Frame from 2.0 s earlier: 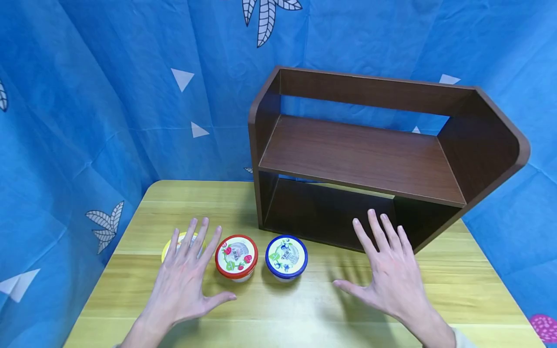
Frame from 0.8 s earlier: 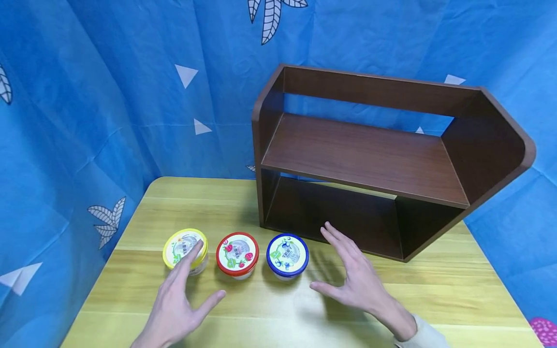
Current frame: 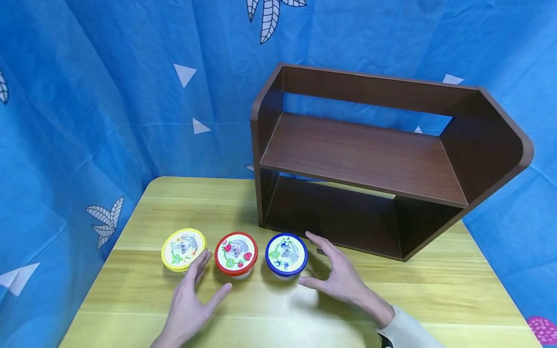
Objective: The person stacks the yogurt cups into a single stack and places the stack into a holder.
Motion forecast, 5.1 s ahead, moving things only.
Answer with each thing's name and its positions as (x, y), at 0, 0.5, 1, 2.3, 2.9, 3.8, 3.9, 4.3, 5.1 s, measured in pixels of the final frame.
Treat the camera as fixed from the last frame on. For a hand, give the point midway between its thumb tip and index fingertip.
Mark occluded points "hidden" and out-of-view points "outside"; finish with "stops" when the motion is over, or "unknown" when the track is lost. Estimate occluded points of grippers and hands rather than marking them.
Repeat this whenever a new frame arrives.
red-lidded yogurt cup: (236, 256) (236, 256) (236, 256) (238, 255) (234, 253) (231, 244) (233, 243) (242, 239) (264, 237)
left hand: (222, 265) (227, 262) (231, 258) (237, 255) (232, 253) (230, 245) (231, 244) (240, 241) (260, 239)

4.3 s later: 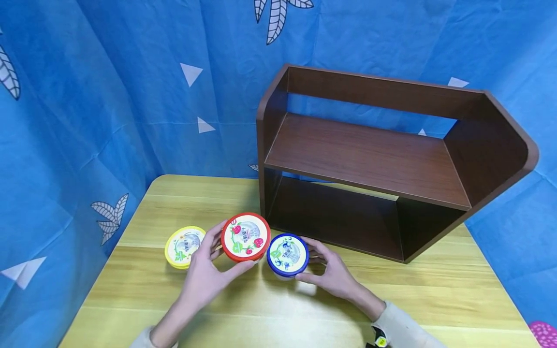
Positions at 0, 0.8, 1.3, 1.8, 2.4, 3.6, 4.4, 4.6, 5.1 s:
red-lidded yogurt cup: (245, 238) (267, 237) (279, 237) (285, 240) stops
left hand: (243, 240) (263, 238) (275, 238) (281, 239) (284, 239) (254, 233) (202, 230) (190, 230) (174, 232)

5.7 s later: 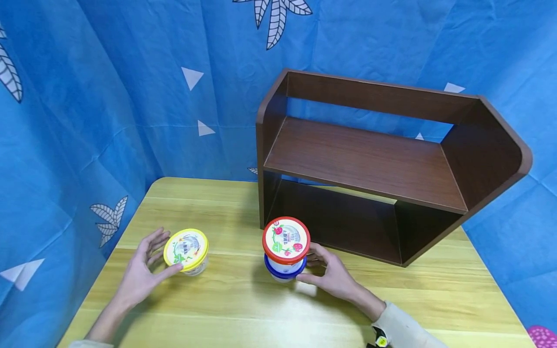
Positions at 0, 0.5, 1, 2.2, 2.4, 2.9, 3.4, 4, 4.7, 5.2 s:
yellow-lidded yogurt cup: (186, 251) (186, 251) (187, 252) (194, 241) (200, 239) (218, 233) (228, 226) (242, 217) (271, 219) (279, 220)
left hand: (176, 245) (180, 249) (184, 252) (189, 241) (196, 240) (212, 234) (221, 228) (234, 218) (265, 218) (274, 218)

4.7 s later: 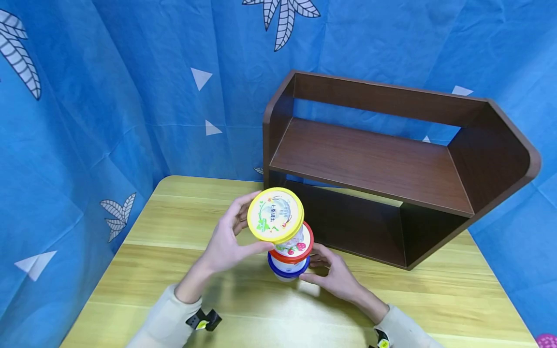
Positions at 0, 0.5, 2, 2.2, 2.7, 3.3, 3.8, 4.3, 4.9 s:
yellow-lidded yogurt cup: (276, 217) (284, 219) (294, 219) stops
left hand: (270, 216) (279, 217) (288, 214) (288, 215) (275, 224) (267, 247) (274, 255) (281, 258) (286, 257)

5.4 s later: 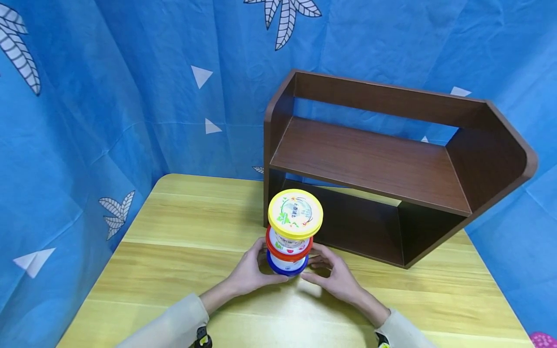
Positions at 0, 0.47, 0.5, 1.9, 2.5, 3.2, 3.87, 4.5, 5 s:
yellow-lidded yogurt cup: (294, 218) (294, 218) (294, 218) (294, 218) (294, 218) (294, 218) (294, 218) (295, 217) (294, 207)
right hand: (305, 258) (331, 256) (333, 255) (472, 222) (532, 184) (529, 163) stops

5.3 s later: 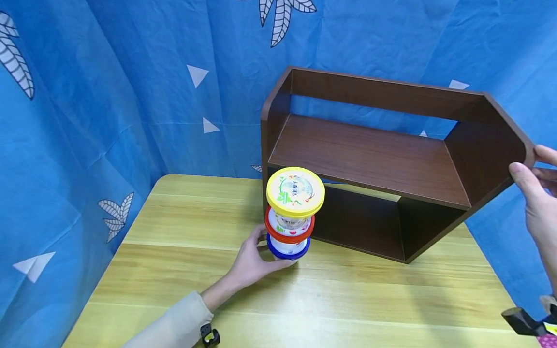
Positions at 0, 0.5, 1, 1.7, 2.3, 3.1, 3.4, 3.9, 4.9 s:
red-lidded yogurt cup: (290, 226) (292, 215) (296, 206) (300, 184) (312, 163) (334, 132) (337, 127) (338, 125) (342, 112)
yellow-lidded yogurt cup: (294, 198) (299, 184) (304, 167) (312, 138) (325, 103) (352, 60) (356, 55) (361, 55) (362, 48)
blue-lidded yogurt cup: (288, 247) (289, 238) (293, 232) (297, 216) (308, 198) (328, 172) (328, 170) (330, 168) (332, 157)
left hand: (286, 241) (285, 231) (288, 224) (291, 208) (299, 188) (318, 160) (320, 159) (321, 157) (324, 143)
right hand: (523, 156) (525, 156) (524, 157) (522, 156) (522, 158) (523, 158) (532, 166) (556, 182) (555, 183)

